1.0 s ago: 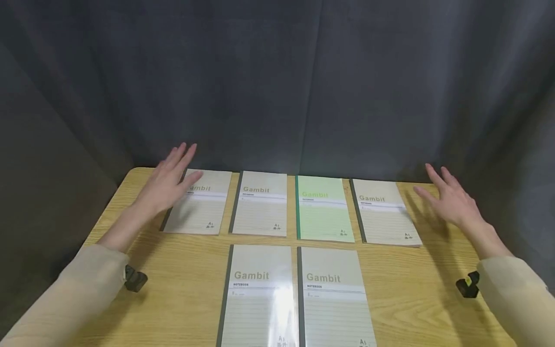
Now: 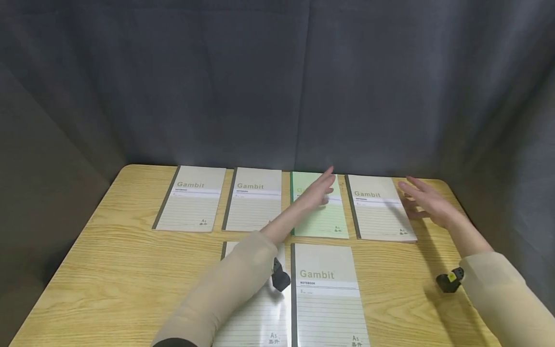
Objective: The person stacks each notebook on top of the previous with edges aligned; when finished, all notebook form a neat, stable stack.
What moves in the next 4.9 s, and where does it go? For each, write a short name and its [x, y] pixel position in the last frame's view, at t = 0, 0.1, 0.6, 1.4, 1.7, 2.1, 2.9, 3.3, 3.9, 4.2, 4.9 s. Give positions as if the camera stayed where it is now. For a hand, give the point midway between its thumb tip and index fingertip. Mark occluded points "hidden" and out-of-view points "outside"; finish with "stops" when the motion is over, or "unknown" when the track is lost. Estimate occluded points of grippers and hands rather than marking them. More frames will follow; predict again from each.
beige Gambit notebook: [379, 207] [379, 207] [379, 207] [373, 193] [340, 187] [321, 196] [319, 201] stops

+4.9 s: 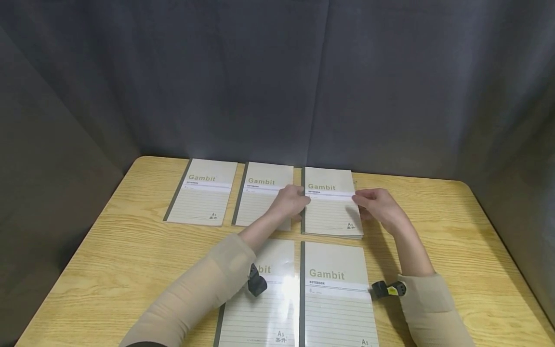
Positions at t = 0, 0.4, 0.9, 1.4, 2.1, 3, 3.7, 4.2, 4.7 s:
beige Gambit notebook: [337, 296] [337, 296] [337, 296] [337, 296] [337, 296] [339, 282] [336, 197] stops
left hand: [307, 195] [307, 194] [304, 199] [299, 228] [301, 238] [302, 233] [305, 177] stops
right hand: [349, 194] [350, 194] [370, 197] [370, 224] [369, 245] [361, 244] [355, 183] [351, 182] [350, 185]

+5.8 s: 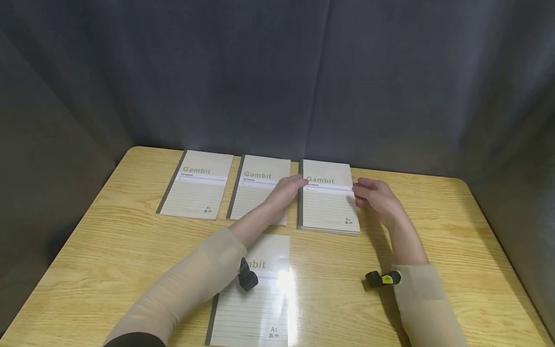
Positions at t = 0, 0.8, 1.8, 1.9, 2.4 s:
left hand: [305, 178] [306, 179] [312, 179] [310, 178] [289, 166]

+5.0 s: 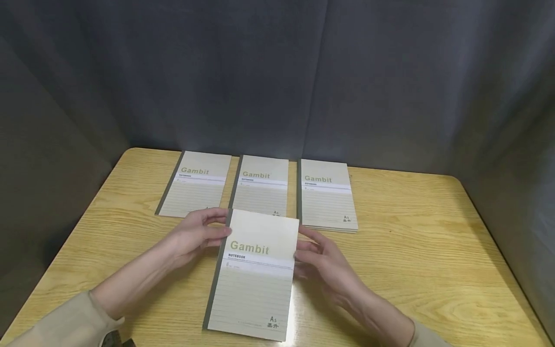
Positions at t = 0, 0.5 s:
beige Gambit notebook: [254, 271] [286, 212]
left hand: [236, 218] [253, 174]
right hand: [294, 237] [311, 204]

